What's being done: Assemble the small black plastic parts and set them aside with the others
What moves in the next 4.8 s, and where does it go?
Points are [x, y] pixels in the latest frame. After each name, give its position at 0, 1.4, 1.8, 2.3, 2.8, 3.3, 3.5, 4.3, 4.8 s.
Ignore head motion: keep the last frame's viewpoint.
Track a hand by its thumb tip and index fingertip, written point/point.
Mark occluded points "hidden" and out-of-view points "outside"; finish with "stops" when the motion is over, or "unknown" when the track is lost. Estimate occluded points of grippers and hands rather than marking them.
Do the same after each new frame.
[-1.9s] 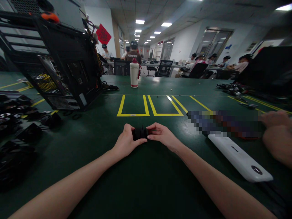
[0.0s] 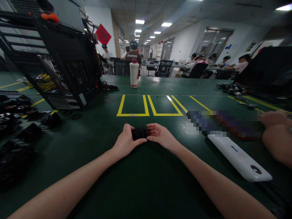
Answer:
right hand: [148, 139]/[146, 127] [150, 131]/[147, 128] [149, 136]/[146, 128] [149, 133]/[145, 128] [149, 133]/[146, 128] [148, 135]/[146, 128] [149, 139]/[147, 129] [148, 140]/[147, 127] [148, 137]/[147, 126]

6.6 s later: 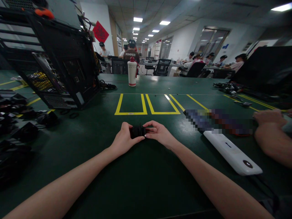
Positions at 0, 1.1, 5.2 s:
bundle of black plastic parts and rings: [12, 162] [12, 162] outside
right hand: [147, 137]/[144, 127] [146, 139]/[144, 127] outside

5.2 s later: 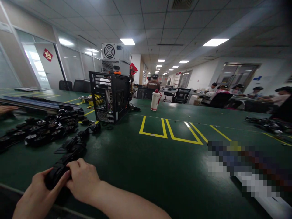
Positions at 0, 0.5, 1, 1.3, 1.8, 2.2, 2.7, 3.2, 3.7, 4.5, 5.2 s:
small black cylindrical plastic part: hidden hidden hidden hidden hidden hidden [98, 142] [136, 146] [135, 150] [97, 147] [97, 147]
small black plastic part with square base: [71, 145] [71, 145] [71, 145] [71, 145] [71, 145] [71, 145] [71, 145] [71, 145] [71, 145] [60, 124] [162, 158]
bundle of black plastic parts and rings: [63, 167] [62, 168] [62, 170] [62, 171] [60, 170] [57, 170] [59, 169] [64, 164] [63, 166] [66, 166] [66, 166]
right hand: [65, 182]/[68, 166] [65, 183]/[68, 164] [68, 181]/[70, 166] [67, 180]/[67, 167] [77, 175]/[75, 156] [82, 154]/[73, 144] [97, 148]/[99, 140] [136, 151]/[136, 140] [135, 156]/[135, 145] [112, 159]/[110, 148] [164, 164]/[165, 150]

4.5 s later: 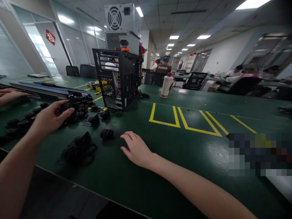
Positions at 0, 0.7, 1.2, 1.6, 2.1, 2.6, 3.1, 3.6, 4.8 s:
small black plastic part with square base: [67, 109] [178, 149] [173, 146] [172, 147] [173, 147] [176, 147] [175, 147] [176, 143] [176, 143]
bundle of black plastic parts and rings: [78, 150] [78, 150] [81, 147] [83, 144] [84, 143] [93, 133] [102, 124] [111, 123] [111, 123]
left hand: [79, 108]/[72, 101] [177, 160]/[174, 138] unknown
right hand: [124, 147]/[121, 136] [180, 156]/[181, 140] [180, 155]/[180, 141] [180, 155]/[180, 141] [181, 155]/[180, 142] [183, 156]/[182, 142] [182, 155]/[181, 141] [182, 152]/[181, 139] [183, 146]/[180, 141]

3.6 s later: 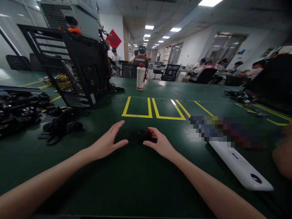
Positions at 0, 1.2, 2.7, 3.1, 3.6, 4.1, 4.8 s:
left hand: [125, 141]/[123, 122] [146, 142]/[143, 127] [145, 142]/[142, 128] [146, 143]/[141, 129] [145, 143]/[141, 125] [145, 142]/[140, 130] [146, 142]/[138, 140]
right hand: [146, 142]/[147, 130] [148, 136]/[146, 131] stops

